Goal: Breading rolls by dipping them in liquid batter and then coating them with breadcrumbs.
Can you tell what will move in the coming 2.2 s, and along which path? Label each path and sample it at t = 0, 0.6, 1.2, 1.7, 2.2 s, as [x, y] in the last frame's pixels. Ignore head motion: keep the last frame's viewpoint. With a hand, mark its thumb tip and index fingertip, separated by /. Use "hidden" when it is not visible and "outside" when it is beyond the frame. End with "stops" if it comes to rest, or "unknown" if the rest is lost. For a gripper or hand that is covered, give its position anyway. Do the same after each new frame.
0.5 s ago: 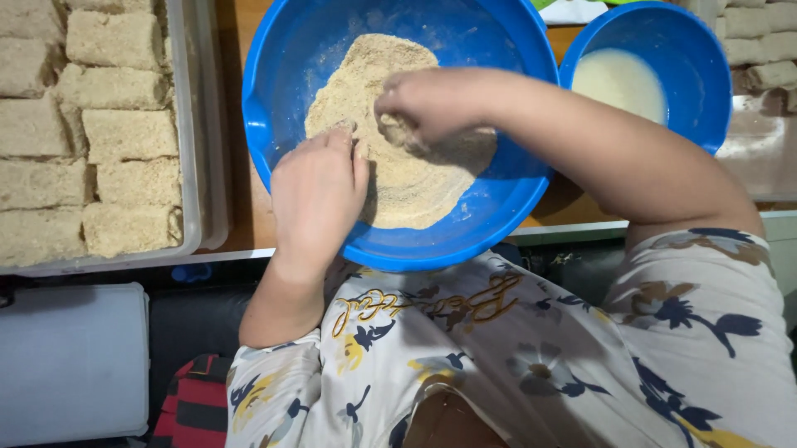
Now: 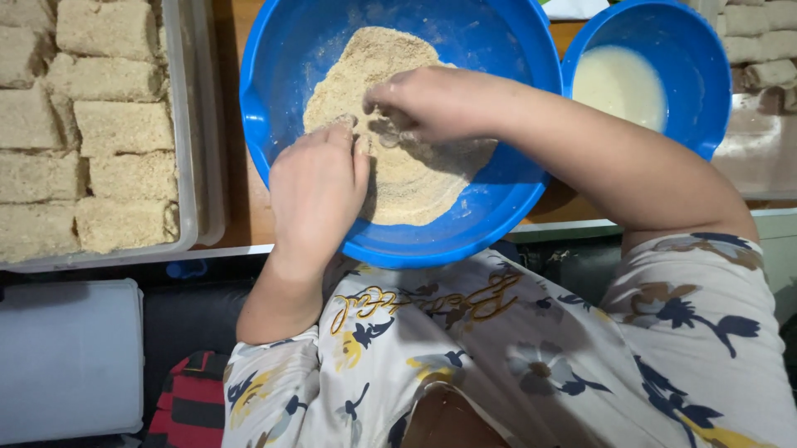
breadcrumb-coated roll: [387, 126] [381, 122] [379, 118] [371, 115] [364, 113]
left hand: [361, 146]/[349, 124] [362, 148]/[347, 121] [366, 138]/[349, 122] [373, 145]/[345, 94] [360, 143]/[358, 80]
right hand: [405, 137]/[374, 110] [392, 137]/[371, 111] [397, 117]/[366, 96] [380, 103]/[362, 93] [389, 108]/[367, 83]

